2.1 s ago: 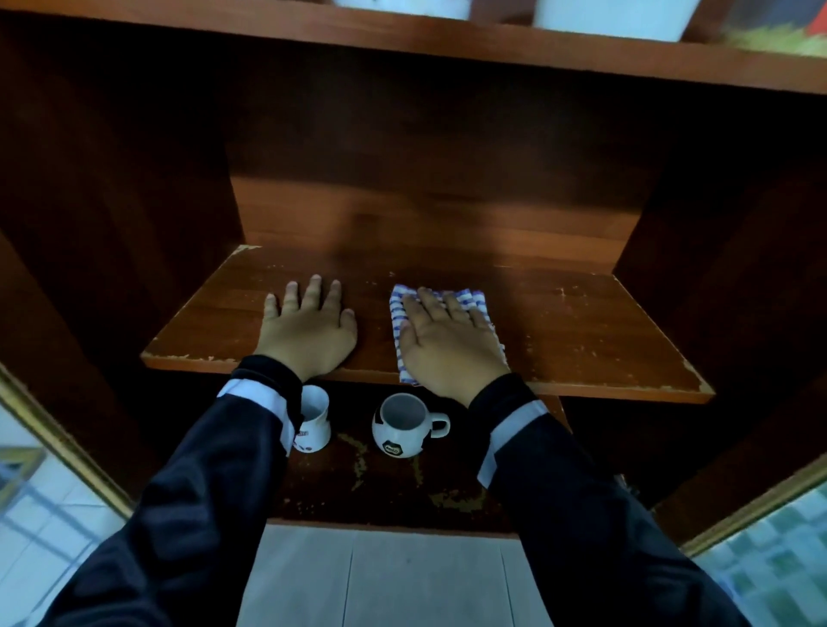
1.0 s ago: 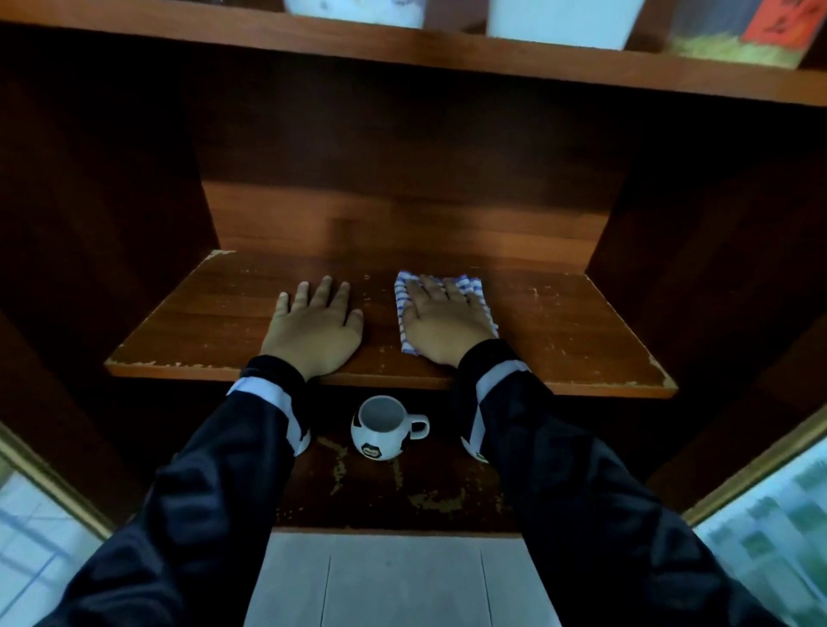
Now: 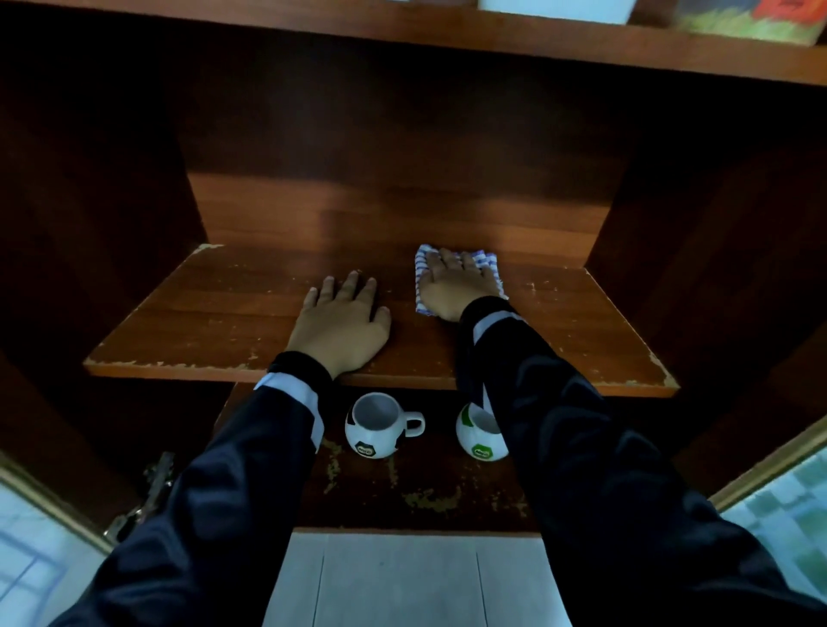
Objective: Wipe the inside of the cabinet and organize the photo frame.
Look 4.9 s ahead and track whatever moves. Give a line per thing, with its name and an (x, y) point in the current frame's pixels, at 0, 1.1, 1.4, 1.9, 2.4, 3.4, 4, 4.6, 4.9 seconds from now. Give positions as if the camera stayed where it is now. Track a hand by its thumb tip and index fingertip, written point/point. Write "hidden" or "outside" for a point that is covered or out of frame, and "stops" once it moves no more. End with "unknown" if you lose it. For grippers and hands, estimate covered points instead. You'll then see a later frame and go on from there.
blue and white striped cloth: (459, 281) (493, 296) (493, 285) (529, 335) (534, 301) (571, 337) (570, 309) (589, 330) (573, 301)
left hand: (385, 304)/(371, 274) (422, 306)/(405, 276) (422, 307)/(406, 276) (429, 311)/(410, 279) (464, 314)/(449, 281) (488, 318)/(469, 285) (492, 316)/(477, 284) stops
right hand: (426, 270)/(434, 250) (461, 284)/(464, 261) (460, 273)/(467, 254) (491, 318)/(492, 290) (501, 287)/(506, 265) (534, 320)/(532, 292) (540, 299)/(534, 275) (558, 315)/(548, 288) (543, 289)/(543, 267)

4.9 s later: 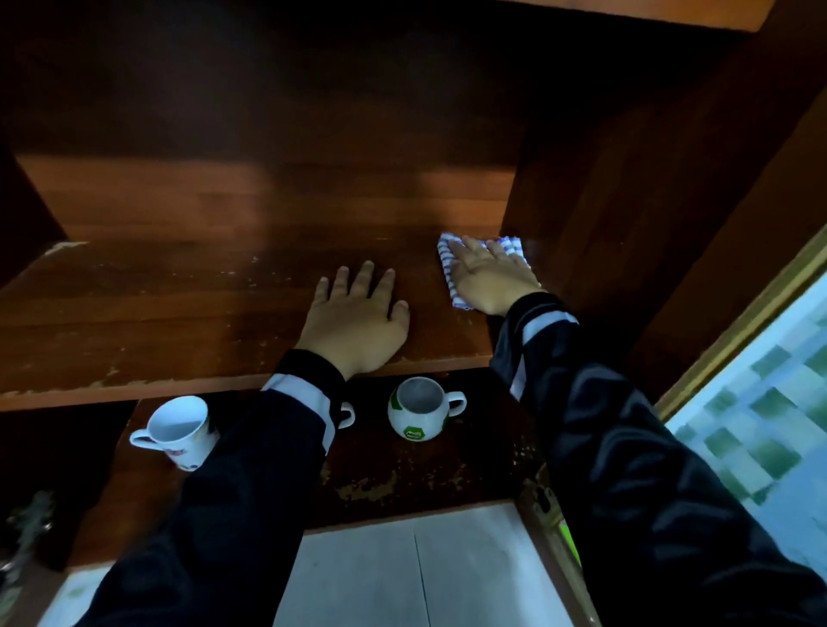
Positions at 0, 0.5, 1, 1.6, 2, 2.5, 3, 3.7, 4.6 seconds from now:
blue and white striped cloth: (486, 271) (477, 257) (507, 313) (505, 319) (470, 325) (510, 324) (513, 320) (380, 333) (488, 321)
left hand: (403, 297)/(390, 264) (404, 297)/(392, 263) (401, 301)/(390, 267) (329, 331)/(335, 307) (326, 336)/(332, 310) (325, 334)/(331, 301) (326, 333)/(333, 304) (276, 342)/(283, 328) (215, 374)/(223, 335)
right hand: (454, 261)/(455, 239) (447, 248)/(450, 229) (474, 299)/(469, 271) (496, 313)/(478, 303) (460, 321)/(448, 303) (505, 320)/(489, 302) (502, 320)/(486, 308) (344, 332)/(349, 320) (470, 332)/(464, 310)

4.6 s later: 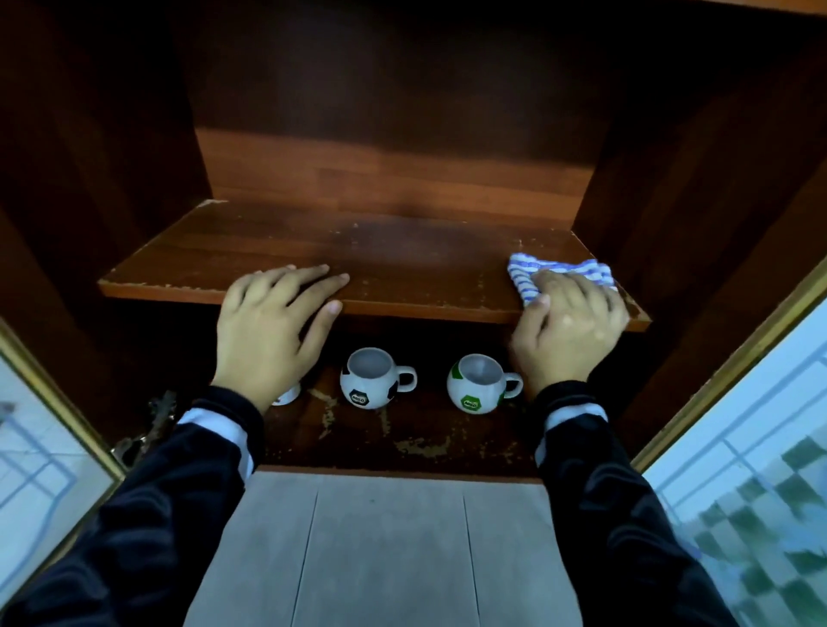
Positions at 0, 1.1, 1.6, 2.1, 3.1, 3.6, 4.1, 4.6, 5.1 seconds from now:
blue and white striped cloth: (562, 287) (425, 290) (392, 287) (343, 282) (215, 268) (204, 267) (208, 269) (205, 270) (317, 271)
left hand: (329, 297)/(336, 271) (327, 299)/(334, 273) (290, 296)/(298, 269) (244, 328)/(230, 269) (66, 356)/outside (67, 360)/outside (73, 360)/outside (89, 357)/outside (192, 305)/(185, 270)
right hand: (545, 293)/(539, 278) (396, 306)/(399, 271) (361, 299)/(365, 273) (305, 298)/(317, 270) (161, 288)/(195, 265) (150, 288)/(176, 252) (154, 294)/(181, 258) (152, 293)/(162, 252) (276, 274)/(289, 248)

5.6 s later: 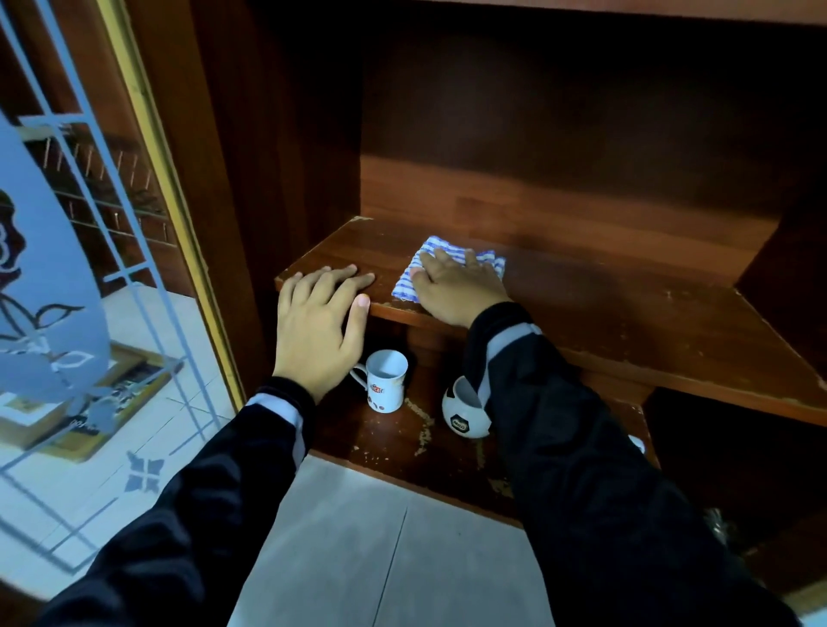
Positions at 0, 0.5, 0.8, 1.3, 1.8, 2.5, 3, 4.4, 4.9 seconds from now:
blue and white striped cloth: (450, 273) (450, 278) (448, 264) (436, 241) (447, 244) (494, 258) (496, 268) (531, 278) (564, 267)
left hand: (360, 293)/(365, 276) (359, 283)/(359, 282) (360, 270)/(361, 271) (364, 271)/(372, 253) (360, 271)/(368, 251) (402, 279)/(406, 249) (414, 279)/(416, 250) (446, 284)/(449, 254) (485, 281)/(480, 254)
right hand: (417, 268)/(424, 252) (419, 275)/(425, 254) (417, 259)/(428, 242) (406, 236)/(415, 223) (417, 241)/(431, 227) (466, 250)/(487, 239) (466, 267)/(470, 245) (504, 273)/(509, 252) (534, 255)/(555, 246)

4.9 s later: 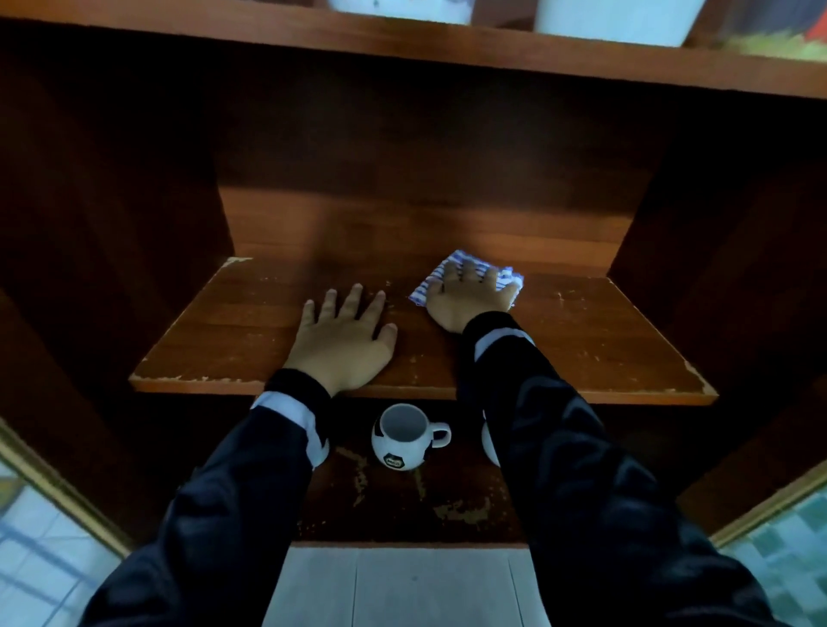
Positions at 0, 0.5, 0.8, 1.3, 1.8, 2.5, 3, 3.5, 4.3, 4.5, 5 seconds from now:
blue and white striped cloth: (467, 284) (483, 315) (489, 331) (547, 329) (602, 318) (590, 299) (619, 340) (639, 360) (554, 368) (532, 370) (650, 374)
left hand: (393, 320)/(381, 287) (391, 319)/(395, 290) (408, 324)/(399, 292) (466, 328)/(452, 294) (471, 324)/(463, 289) (487, 328)/(481, 297) (481, 326)/(486, 302) (483, 332)/(494, 316) (433, 381)/(432, 350) (416, 388)/(423, 353) (420, 386)/(424, 354)
right hand: (436, 278)/(454, 262) (452, 311)/(463, 287) (459, 328)/(459, 298) (518, 325)/(520, 297) (574, 316)/(580, 293) (566, 297)/(571, 279) (591, 336)/(591, 309) (627, 365)/(606, 338) (523, 382)/(534, 354) (506, 384)/(515, 353) (630, 390)/(636, 360)

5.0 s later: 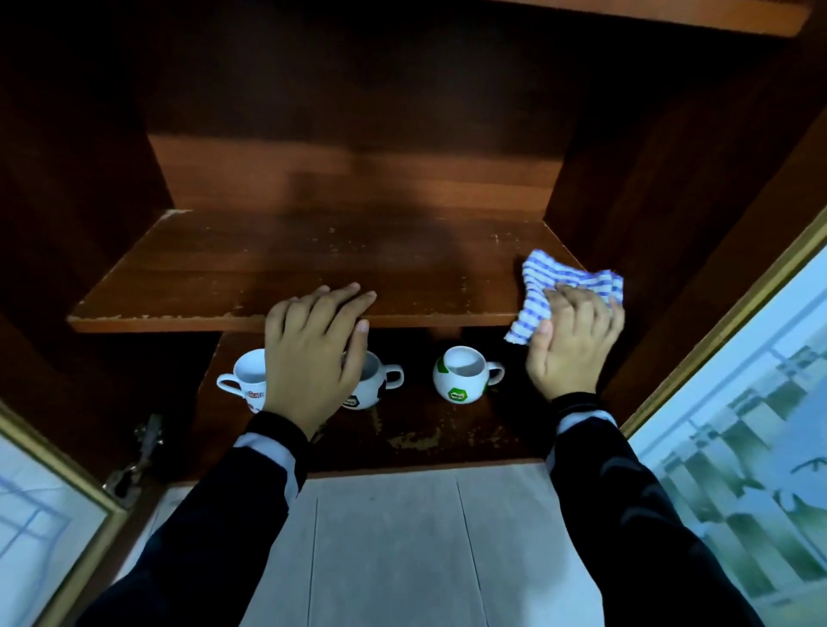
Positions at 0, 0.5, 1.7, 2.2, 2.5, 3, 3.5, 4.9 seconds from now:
blue and white striped cloth: (566, 297) (506, 300) (269, 300) (168, 295) (142, 294) (205, 248) (217, 225) (303, 255)
left hand: (358, 316)/(362, 289) (324, 338)/(333, 295) (108, 393)/(21, 332) (51, 413)/outside (53, 419)/outside (150, 336)/(121, 297) (169, 284)/(146, 249) (178, 287)/(161, 257)
right hand: (548, 312)/(556, 287) (481, 314)/(491, 292) (238, 317)/(250, 287) (126, 325)/(144, 284) (92, 316)/(109, 278) (190, 258)/(179, 238) (203, 237)/(191, 213) (279, 259)/(277, 236)

